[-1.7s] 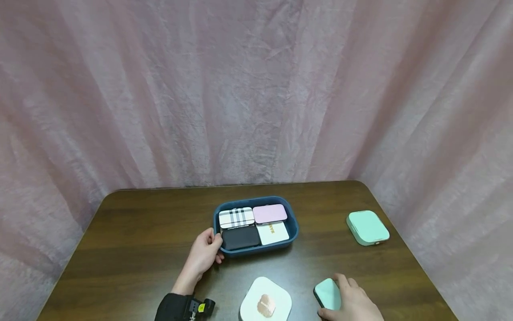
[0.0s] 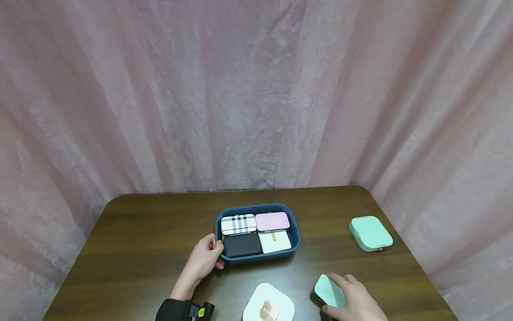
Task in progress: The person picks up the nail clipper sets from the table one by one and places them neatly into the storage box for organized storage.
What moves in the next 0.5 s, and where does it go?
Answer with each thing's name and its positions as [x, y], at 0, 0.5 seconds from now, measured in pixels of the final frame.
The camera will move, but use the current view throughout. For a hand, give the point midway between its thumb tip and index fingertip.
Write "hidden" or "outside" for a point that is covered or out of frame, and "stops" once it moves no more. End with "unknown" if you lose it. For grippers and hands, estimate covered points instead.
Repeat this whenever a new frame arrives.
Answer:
mint green rectangular nail clipper case: [330, 292] [319, 270]
right hand: [320, 290] [309, 267]

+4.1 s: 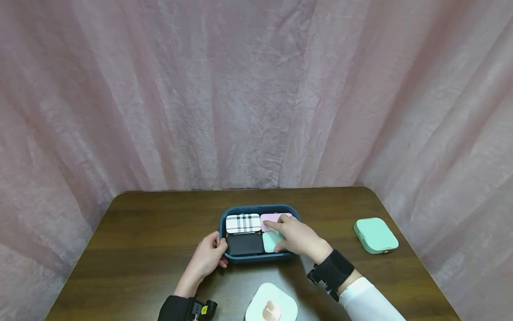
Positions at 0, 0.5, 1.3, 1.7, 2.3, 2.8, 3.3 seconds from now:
right hand: [268, 237] [269, 236] [278, 230] [281, 238] [267, 305] [261, 318] [261, 316]

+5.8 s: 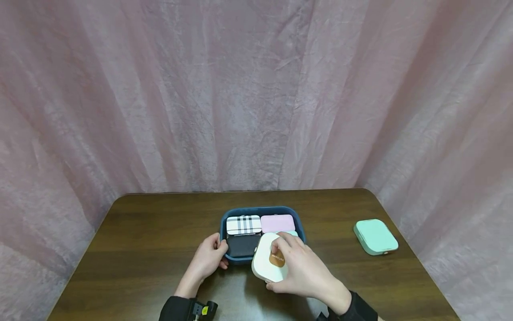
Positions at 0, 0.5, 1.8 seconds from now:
white square case with gold label: [276, 259] [268, 243] [242, 235]
right hand: [268, 267] [256, 247] [233, 243]

